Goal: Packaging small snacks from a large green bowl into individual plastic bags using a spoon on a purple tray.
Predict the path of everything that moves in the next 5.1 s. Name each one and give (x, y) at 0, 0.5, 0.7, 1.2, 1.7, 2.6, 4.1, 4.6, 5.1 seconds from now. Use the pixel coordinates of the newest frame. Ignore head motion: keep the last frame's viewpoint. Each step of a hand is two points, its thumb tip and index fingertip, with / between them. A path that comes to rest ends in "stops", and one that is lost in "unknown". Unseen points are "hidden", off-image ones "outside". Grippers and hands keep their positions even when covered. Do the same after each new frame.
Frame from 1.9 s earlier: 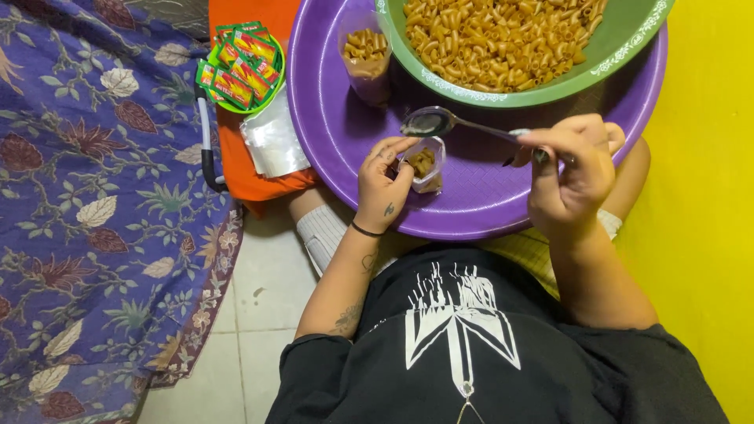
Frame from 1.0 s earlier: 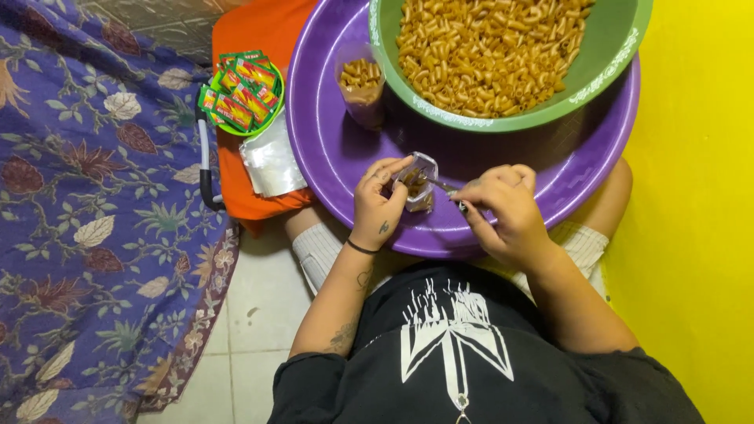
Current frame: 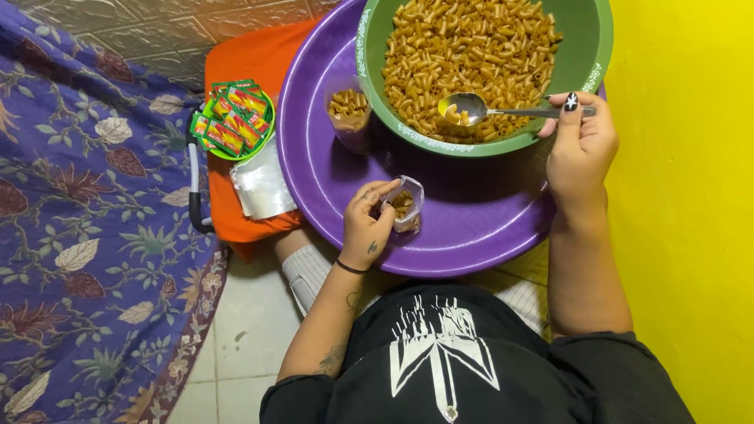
metal spoon: (514, 112) (457, 171) (437, 202) (445, 201) (522, 107) (510, 124) (455, 191) (462, 191) (462, 197)
left hand: (387, 209)/(401, 181) (387, 207)/(400, 180) (387, 207)/(400, 180) (389, 205)/(400, 179) (395, 208)/(402, 182) (394, 210)/(401, 183) (364, 217)/(360, 192) (359, 232)/(360, 220) (402, 208)/(405, 188)
right hand: (575, 100)/(559, 98) (501, 195)/(484, 183) (450, 214)/(438, 207) (462, 209)/(457, 208) (563, 116)/(556, 110) (550, 108)/(542, 107) (495, 197)/(482, 202) (504, 197)/(489, 202) (499, 205)/(487, 204)

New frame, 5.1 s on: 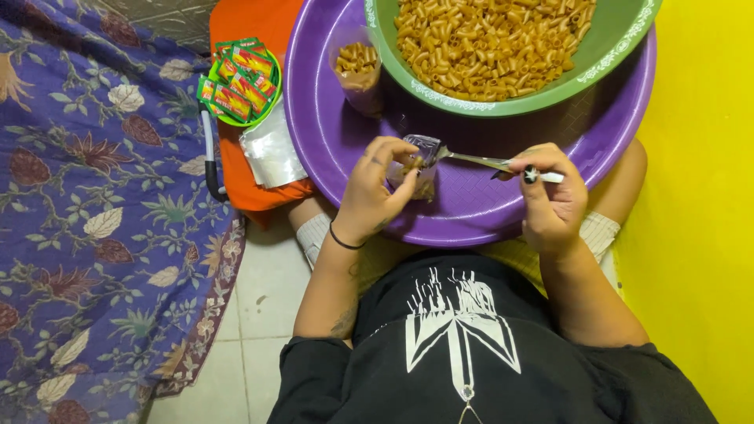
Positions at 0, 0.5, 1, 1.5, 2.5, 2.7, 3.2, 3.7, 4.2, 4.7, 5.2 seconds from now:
metal spoon: (481, 160) (533, 80) (541, 79) (541, 79) (541, 79) (563, 64) (563, 56) (538, 88) (471, 155) (462, 167) (582, 32)
small clear plastic snack bag: (417, 167) (420, 174) (417, 179) (423, 167) (433, 172) (432, 172) stops
left hand: (415, 173)/(418, 152) (415, 158)/(409, 159) (409, 164)/(410, 166) (423, 172)/(404, 145) (413, 175)/(425, 156) (411, 176)/(420, 155) (408, 174)/(418, 152) (409, 172)/(418, 149) (410, 172)/(419, 141) (409, 174)/(420, 143) (408, 176)/(421, 148)
right hand: (522, 170)/(509, 169) (544, 96)/(550, 94) (431, 171)/(433, 170) (442, 155)/(450, 141) (539, 123)/(602, 108) (573, 96)/(624, 66) (597, 43)/(587, 39) (599, 73)/(594, 71) (495, 166)/(482, 162) (473, 183)/(469, 178) (617, 58)/(612, 49)

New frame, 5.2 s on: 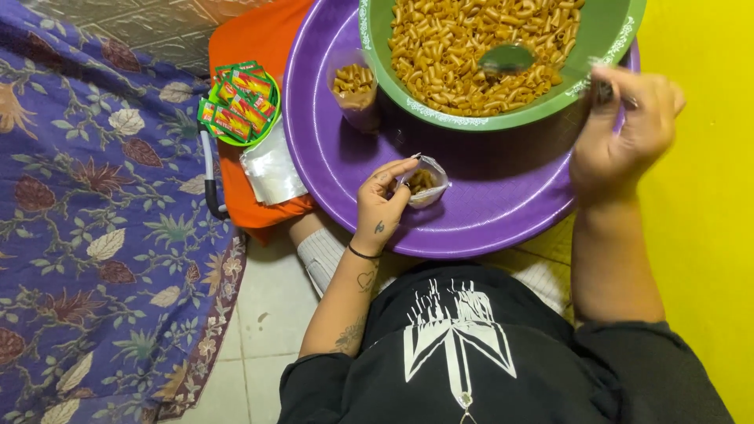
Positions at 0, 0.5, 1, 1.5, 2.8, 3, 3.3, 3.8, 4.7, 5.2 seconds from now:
metal spoon: (554, 65) (538, 87) (534, 98) (462, 168) (544, 95) (543, 93) (502, 127) (447, 186) (528, 78) (542, 90)
right hand: (596, 78)/(591, 69) (582, 69)/(571, 64) (601, 78)/(593, 75) (516, 173)/(499, 165) (592, 75)/(582, 77) (601, 73)/(593, 75) (553, 113)/(551, 107) (457, 185)/(453, 182) (554, 77)/(546, 72) (595, 72)/(586, 71)

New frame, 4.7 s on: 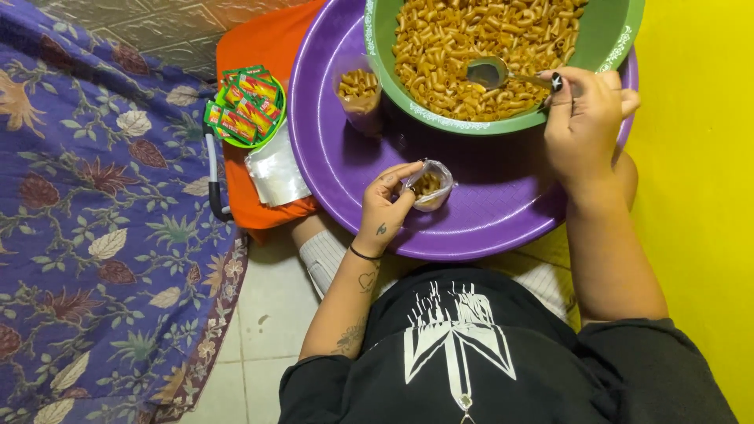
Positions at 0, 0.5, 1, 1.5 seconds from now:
metal spoon: (527, 79) (543, 89) (493, 139) (519, 83)
right hand: (553, 79)/(545, 74) (593, 74)/(584, 73) (538, 131)/(528, 131) (539, 86)/(532, 81)

